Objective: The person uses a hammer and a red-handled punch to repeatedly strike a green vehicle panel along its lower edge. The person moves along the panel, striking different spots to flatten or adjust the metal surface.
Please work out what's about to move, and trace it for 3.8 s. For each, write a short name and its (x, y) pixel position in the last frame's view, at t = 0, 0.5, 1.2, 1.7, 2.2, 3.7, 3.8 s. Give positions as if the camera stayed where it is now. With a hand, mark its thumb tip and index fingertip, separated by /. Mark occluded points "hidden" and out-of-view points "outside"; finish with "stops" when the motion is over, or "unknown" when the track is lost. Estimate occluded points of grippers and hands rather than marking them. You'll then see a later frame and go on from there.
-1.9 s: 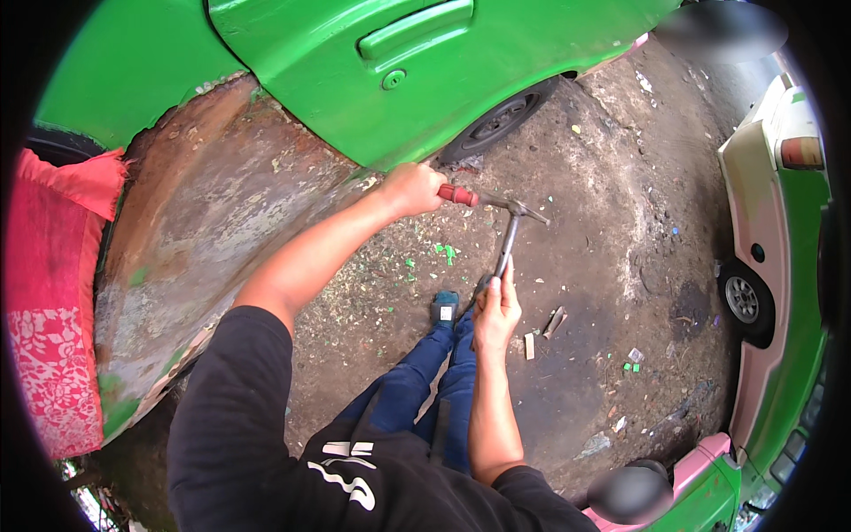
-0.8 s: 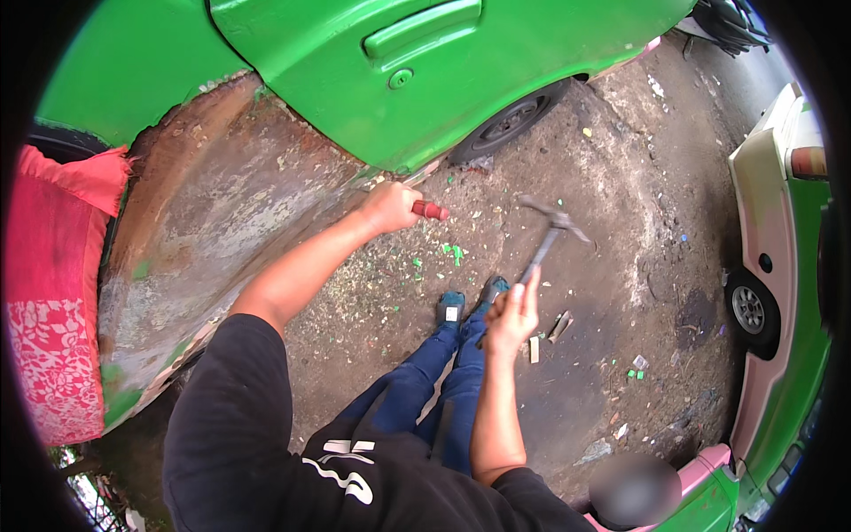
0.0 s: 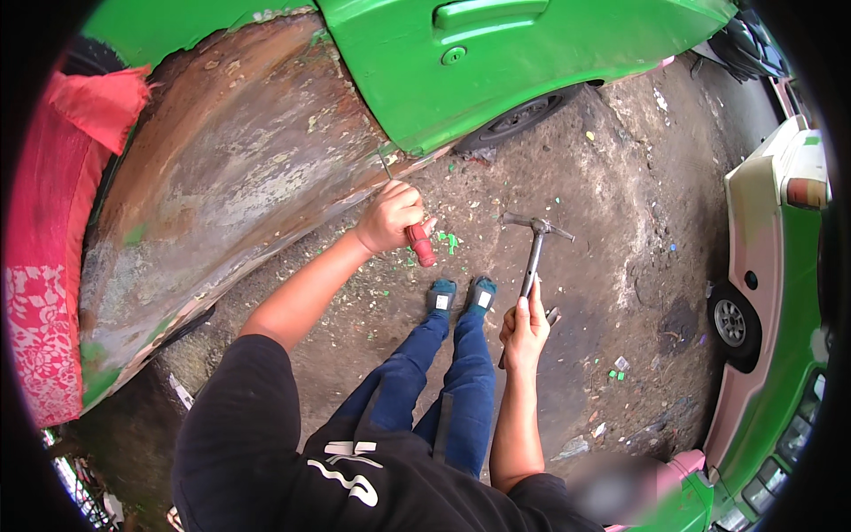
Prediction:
metal hammer: (535, 254) (503, 255) (493, 249) (517, 248) (527, 290) (528, 385) (529, 380)
red-handled punch: (416, 235) (414, 217) (410, 214) (394, 209) (352, 292) (269, 368) (274, 361)
left hand: (432, 221)/(409, 222) (425, 200)/(405, 207) (415, 214)/(405, 208) (400, 205)/(386, 205) (367, 276)/(344, 287) (285, 363)/(276, 356) (289, 352)/(280, 345)
right hand: (520, 300)/(532, 277) (504, 310)/(513, 277) (505, 305)/(509, 272) (516, 299)/(517, 274) (547, 338)/(551, 304) (526, 437)/(532, 418) (527, 434)/(532, 415)

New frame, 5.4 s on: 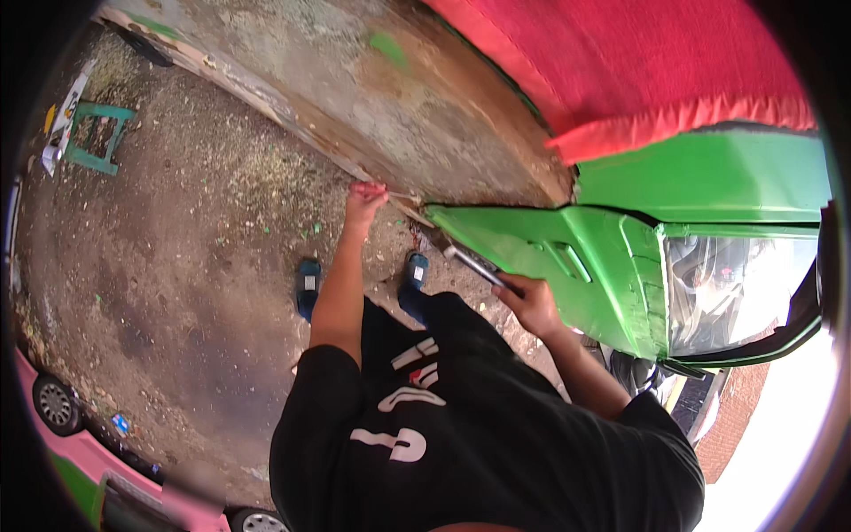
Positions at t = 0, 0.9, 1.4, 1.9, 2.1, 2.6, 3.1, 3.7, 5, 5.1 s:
metal hammer: (479, 269) (458, 216) (392, 172) (397, 179) (404, 183) (388, 186) (382, 190) (394, 168) (426, 182) (428, 185)
red-handled punch: (374, 190) (383, 172) (389, 180) (383, 197) (385, 196) (383, 191) (394, 189) (400, 195) (393, 204) (393, 204)
left hand: (383, 201)/(375, 192) (393, 179)/(390, 173) (400, 188)/(400, 186) (395, 200)/(390, 197) (396, 198)/(394, 196) (397, 195)/(395, 191) (401, 192)/(402, 183) (406, 196)/(404, 197) (401, 205)/(401, 200) (403, 204)/(402, 199)
right hand: (493, 294)/(496, 285) (484, 249)/(477, 216) (439, 190)/(414, 169) (439, 208)/(421, 183) (447, 211)/(430, 186) (442, 215)/(420, 191) (438, 221)/(411, 200) (444, 197)/(416, 173) (470, 215)/(453, 191) (470, 217)/(454, 193)

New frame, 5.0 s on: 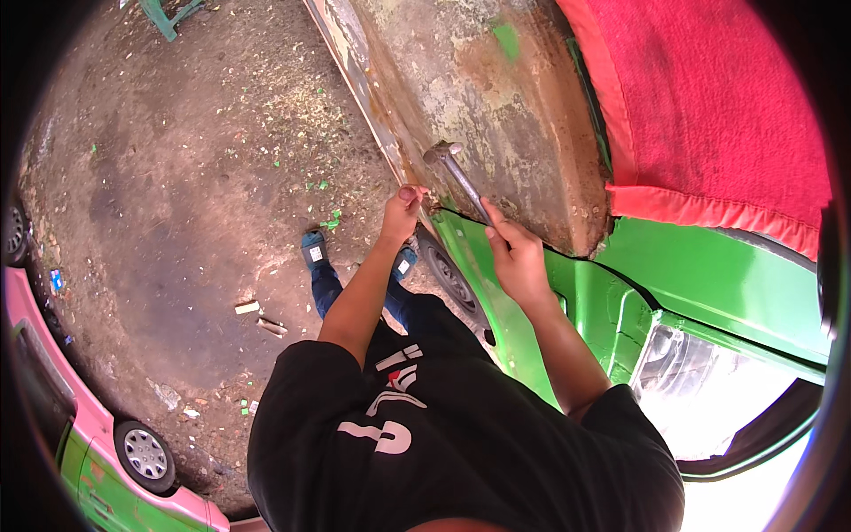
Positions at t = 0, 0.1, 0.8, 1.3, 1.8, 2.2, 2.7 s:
metal hammer: (464, 181) (464, 185) (465, 194) (464, 195) (455, 196) (461, 181) (460, 197)

